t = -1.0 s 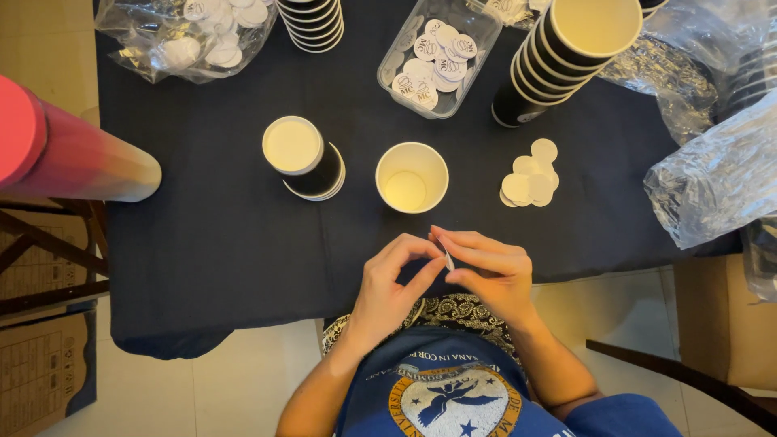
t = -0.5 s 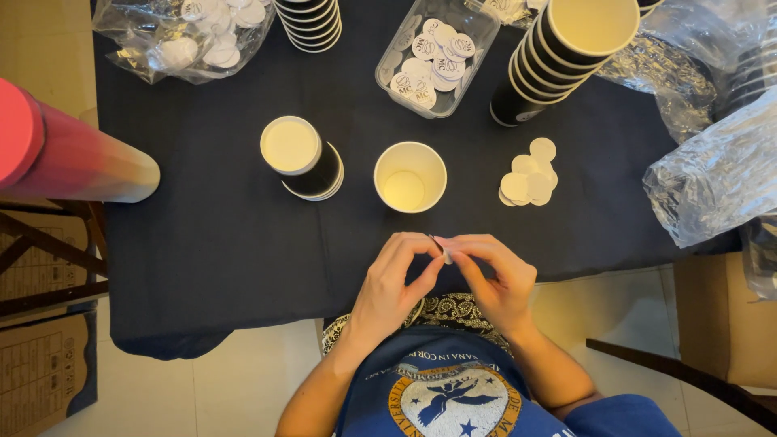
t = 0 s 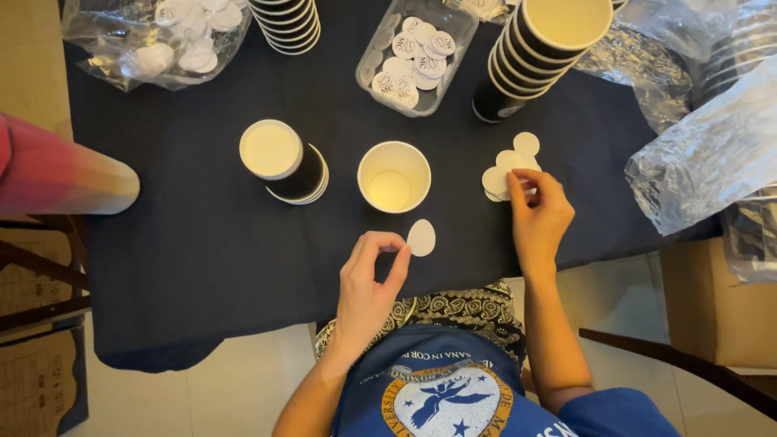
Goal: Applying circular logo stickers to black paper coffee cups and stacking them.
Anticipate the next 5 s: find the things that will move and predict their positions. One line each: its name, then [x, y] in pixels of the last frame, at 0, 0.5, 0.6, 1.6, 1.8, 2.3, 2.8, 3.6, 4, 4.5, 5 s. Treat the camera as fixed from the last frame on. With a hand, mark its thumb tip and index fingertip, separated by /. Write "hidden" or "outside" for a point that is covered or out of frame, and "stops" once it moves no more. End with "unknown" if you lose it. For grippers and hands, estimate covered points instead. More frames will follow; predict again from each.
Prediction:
round white logo sticker: [421, 238] [428, 238] [426, 242] [458, 257] [454, 255] [436, 225] [431, 228] [423, 216] [423, 215] [430, 219] [429, 231]
black paper coffee cup: [393, 178] [393, 178] [393, 178] [412, 197] [407, 197] [412, 205] [411, 202] [412, 203] [412, 202] [410, 202] [415, 212]
left hand: [406, 248]/[402, 251] [419, 252]/[412, 259] [425, 256]/[412, 252] [427, 230]/[403, 165] [420, 225]/[398, 168] [414, 209]/[406, 168] [410, 207]/[401, 164] [415, 220]/[402, 162] [419, 224]/[401, 164] [425, 233]/[394, 167] [418, 233]/[397, 171]
right hand: [514, 176]/[520, 174] [431, 254]/[431, 256] [441, 247]/[438, 252] [464, 264]/[472, 261] [464, 253]/[472, 252] [439, 237]/[452, 220] [441, 232]/[446, 228] [434, 224]/[438, 217] [432, 225]/[441, 218] [425, 226]/[447, 211] [416, 227]/[442, 164]

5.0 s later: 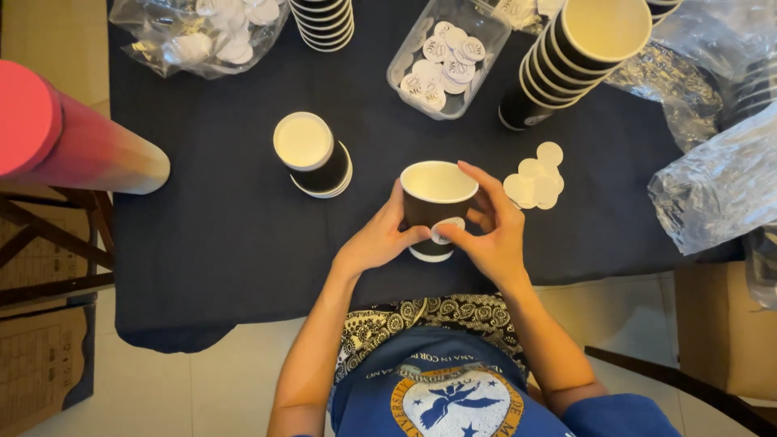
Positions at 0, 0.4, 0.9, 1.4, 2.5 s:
round white logo sticker: [448, 229] [442, 220] [623, 41] hidden hidden
black paper coffee cup: [436, 209] [433, 209] [684, 23] [615, 18] hidden
short stack of black paper cups: [312, 154] [312, 154] [312, 154] [334, 168] [449, 214]
left hand: [437, 230]/[419, 168] [436, 228]/[422, 168] [355, 163]/[265, 147] [370, 182]/[313, 144] [425, 263]/[407, 182]
right hand: [435, 224]/[466, 164] [434, 229]/[459, 158] [615, 39]/outside [540, 96]/[639, 46] [454, 223]/[469, 173]

